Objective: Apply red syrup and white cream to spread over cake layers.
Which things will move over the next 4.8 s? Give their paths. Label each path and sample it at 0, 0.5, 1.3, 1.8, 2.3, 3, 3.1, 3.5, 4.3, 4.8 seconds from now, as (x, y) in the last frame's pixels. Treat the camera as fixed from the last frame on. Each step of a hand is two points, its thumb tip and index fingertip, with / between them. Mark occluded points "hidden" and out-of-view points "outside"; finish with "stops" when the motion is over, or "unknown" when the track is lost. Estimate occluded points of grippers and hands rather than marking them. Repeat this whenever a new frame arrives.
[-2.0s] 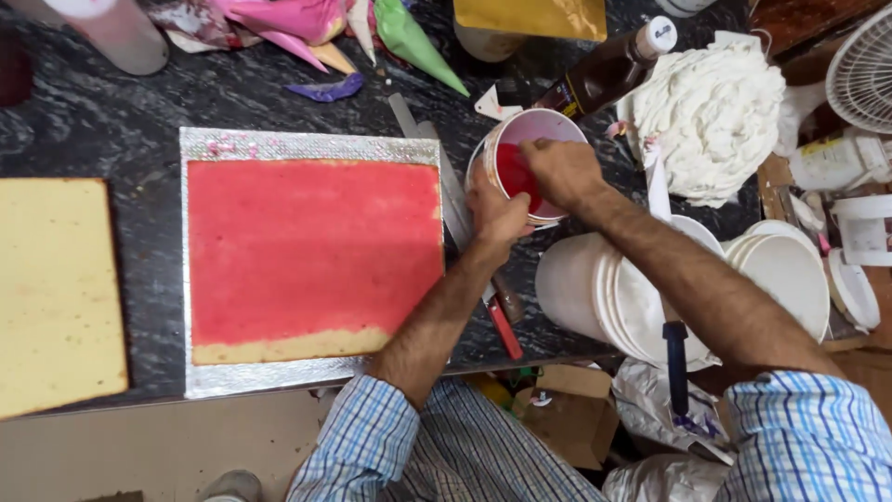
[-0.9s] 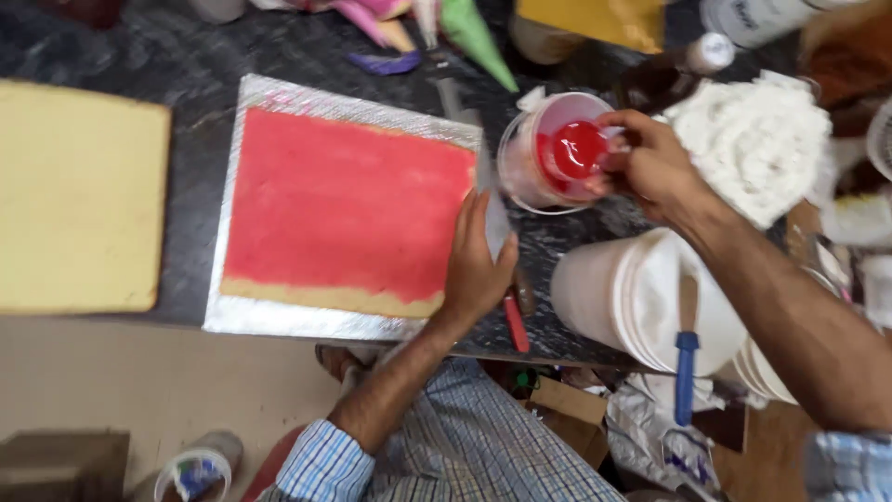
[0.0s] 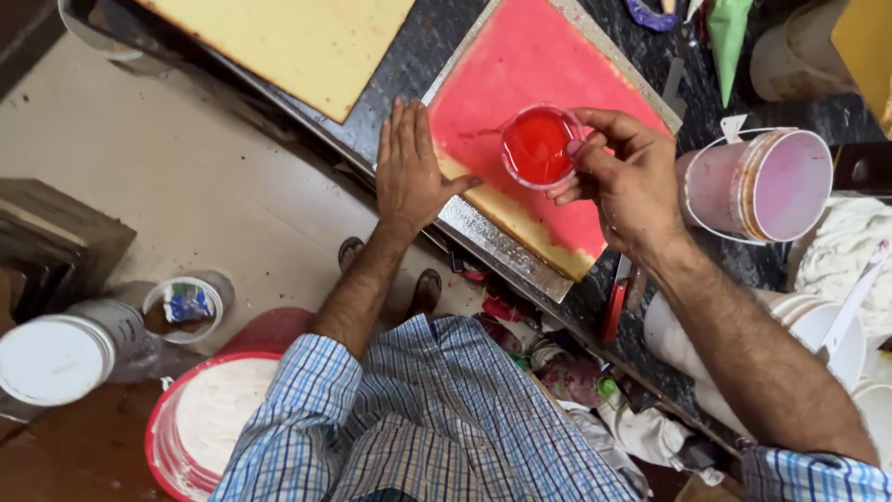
small clear plastic cup: (539, 146) (584, 170) (645, 234) (557, 200) (524, 128) (656, 193) (645, 173) (602, 47) outside outside
left hand: (482, 180)/(416, 102) (527, 194)/(437, 130) (603, 268)/(520, 218) (537, 234)/(436, 200) (468, 173)/(363, 127) (548, 249)/(520, 160) (521, 200)/(477, 108) (475, 130)/(451, 25) (541, 94)/outside (555, 88)/outside
right hand: (583, 146)/(574, 113) (621, 173)/(618, 142) (675, 240)/(674, 213) (592, 201)/(590, 171) (561, 130)/(561, 96) (690, 198)/(689, 171) (679, 178)/(679, 151) (641, 56)/(650, 28) outside outside

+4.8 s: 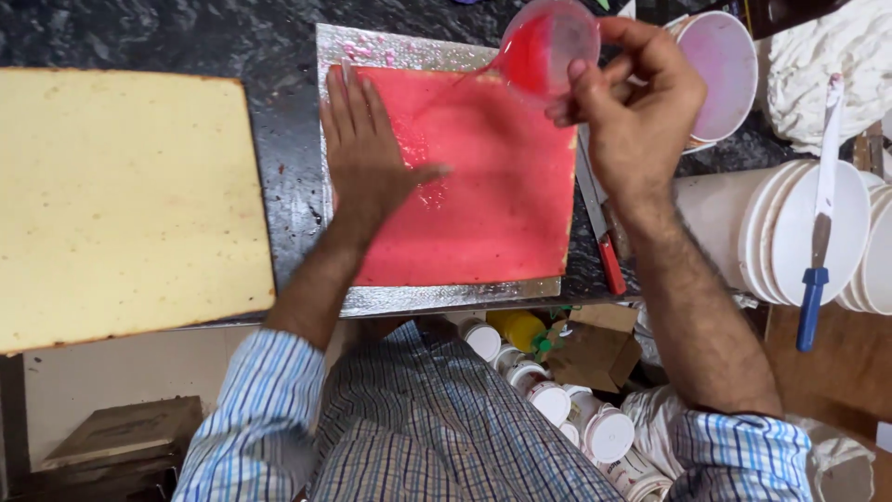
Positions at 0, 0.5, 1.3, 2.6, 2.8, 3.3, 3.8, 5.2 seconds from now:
small clear plastic cup: (548, 49) (593, 147) (666, 81) (663, 172) (701, 135) (658, 94) (668, 82) (535, 190)
left hand: (450, 177)/(367, 81) (504, 267)/(462, 169) (564, 207)/(543, 98) (446, 277)/(392, 199) (433, 267)/(376, 197) (406, 244)/(327, 208) (385, 235)/(317, 211) (449, 242)/(375, 168)
right hand: (584, 63)/(595, 32) (625, 153)/(637, 128) (689, 83)/(708, 68) (690, 194)/(705, 197) (729, 131)/(742, 115) (635, 136)/(628, 119) (698, 95)/(690, 59) (575, 187)/(566, 150)

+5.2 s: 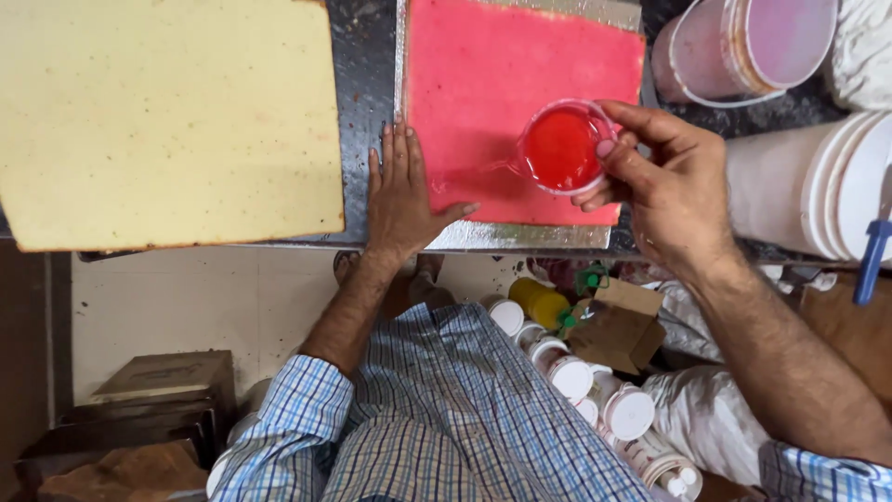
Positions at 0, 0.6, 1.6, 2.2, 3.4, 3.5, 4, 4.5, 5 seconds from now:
small clear plastic cup: (566, 146) (625, 53) (673, 133) (679, 63) (712, 133) (694, 168) (580, 222) (515, 33) (653, 68)
left hand: (475, 208)/(407, 130) (502, 140)/(441, 44) (559, 242)/(525, 131) (562, 156)/(501, 48) (586, 279)/(599, 180) (548, 295)/(562, 197) (273, 174)/(168, 110) (271, 144)/(187, 79) (277, 134)/(191, 68)
right hand: (607, 144)/(600, 106) (674, 45)/(660, 12) (751, 140)/(756, 102) (766, 62)/(777, 29) (788, 145)/(800, 120) (764, 182)/(775, 158) (612, 255)/(627, 235) (523, 78)/(539, 42) (678, 101)/(699, 74)

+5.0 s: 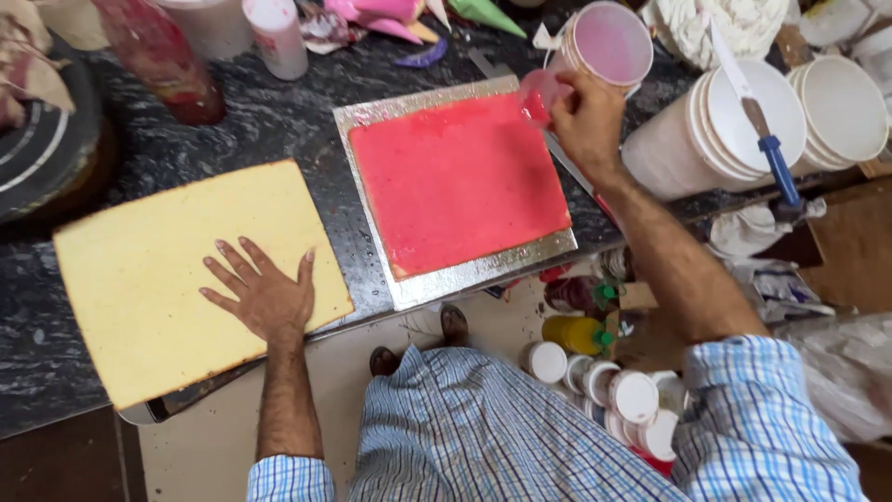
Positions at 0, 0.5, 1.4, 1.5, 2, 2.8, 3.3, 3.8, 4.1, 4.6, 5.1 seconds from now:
small clear plastic cup: (542, 98) (541, 120) (571, 107) (571, 107) (571, 107) (571, 107) (571, 107) (571, 107) (571, 107) hidden hidden
blue-handled palette knife: (753, 114) (753, 114) (753, 114) (753, 114) (755, 155) (874, 299) (806, 241) (724, 261) (740, 278) (758, 190) (564, 206)
white cream bucket: (718, 132) (718, 132) (718, 132) (718, 132) (718, 132) (765, 154) (831, 191) (832, 183) (811, 163) (764, 124) (764, 124)
left hand: (312, 255)/(240, 239) (311, 262)/(237, 249) (294, 238)/(224, 232) (291, 234)/(219, 226) (586, 184)/(560, 171) (741, 121)/(703, 132) (824, 191)/(793, 163) (824, 201)/(790, 166) (792, 134)/(748, 134) (651, 228)/(627, 219) (321, 268)/(279, 266)
right hand: (559, 98)/(560, 78) (588, 116)/(590, 93) (655, 86)/(659, 69) (684, 103)/(690, 85) (759, 191)/(781, 165) (891, 346)/outside (842, 284)/(825, 248) (744, 280)/(731, 259) (766, 306)/(743, 290) (764, 267)/(763, 228) (574, 256)/(569, 231)

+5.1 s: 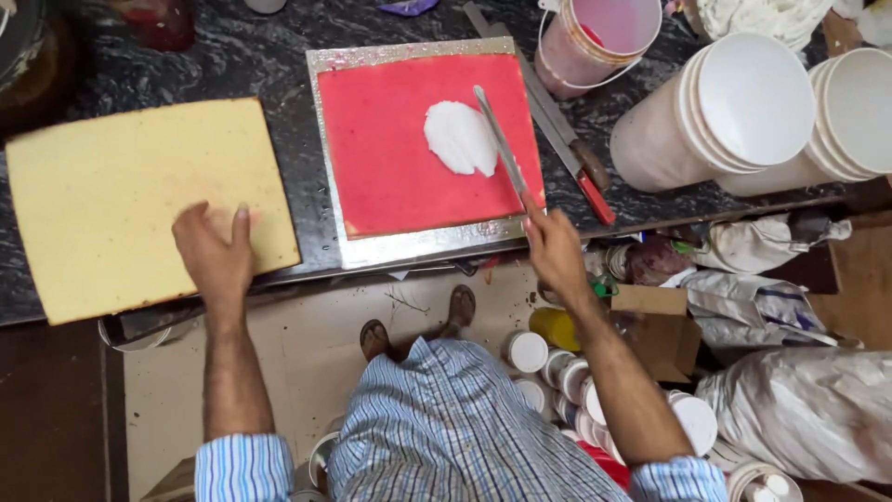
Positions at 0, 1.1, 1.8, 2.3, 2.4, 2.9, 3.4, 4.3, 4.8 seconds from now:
blue-handled palette knife: (516, 179) (529, 147) (427, 192) (509, 122) (541, 122) (490, 134) (355, 165) (506, 136) (387, 217)
left hand: (244, 210)/(203, 203) (258, 211)/(189, 192) (261, 207)/(192, 190) (264, 202)/(195, 183) (264, 200)/(194, 181) (262, 198)/(194, 179) (258, 198)/(192, 180) (264, 195)/(195, 176) (266, 190)/(199, 171)
right hand: (519, 232)/(517, 206) (545, 197)/(525, 164) (459, 236)/(443, 203) (522, 172)/(516, 149) (535, 165)/(533, 137) (491, 189)/(491, 155) (370, 213)/(370, 181) (505, 174)/(510, 152) (421, 253)/(409, 222)

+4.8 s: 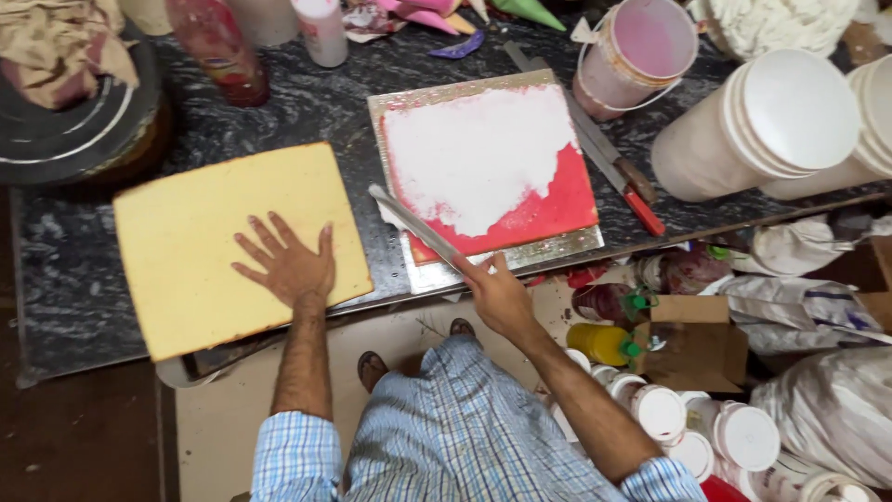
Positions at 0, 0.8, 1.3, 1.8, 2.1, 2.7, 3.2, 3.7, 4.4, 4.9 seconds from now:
blue-handled palette knife: (439, 247) (495, 204) (506, 231) (550, 221) (513, 205) (416, 197) (482, 159) (549, 208) (611, 213) (532, 165)
left hand: (329, 228)/(270, 213) (322, 229)/(261, 216) (326, 227)/(268, 214) (331, 222)/(272, 208) (329, 224)/(269, 211) (311, 226)/(252, 211) (321, 224)/(260, 213) (296, 239)/(233, 229) (331, 220)/(273, 206) (332, 225)/(272, 210)
right hand: (472, 278)/(460, 251) (514, 240)/(508, 214) (539, 278)/(529, 252) (561, 264)/(557, 237) (545, 256)/(538, 233) (452, 237)/(442, 204) (492, 198)/(490, 172) (550, 249)/(549, 226) (613, 266)/(610, 232) (547, 212)/(540, 180)

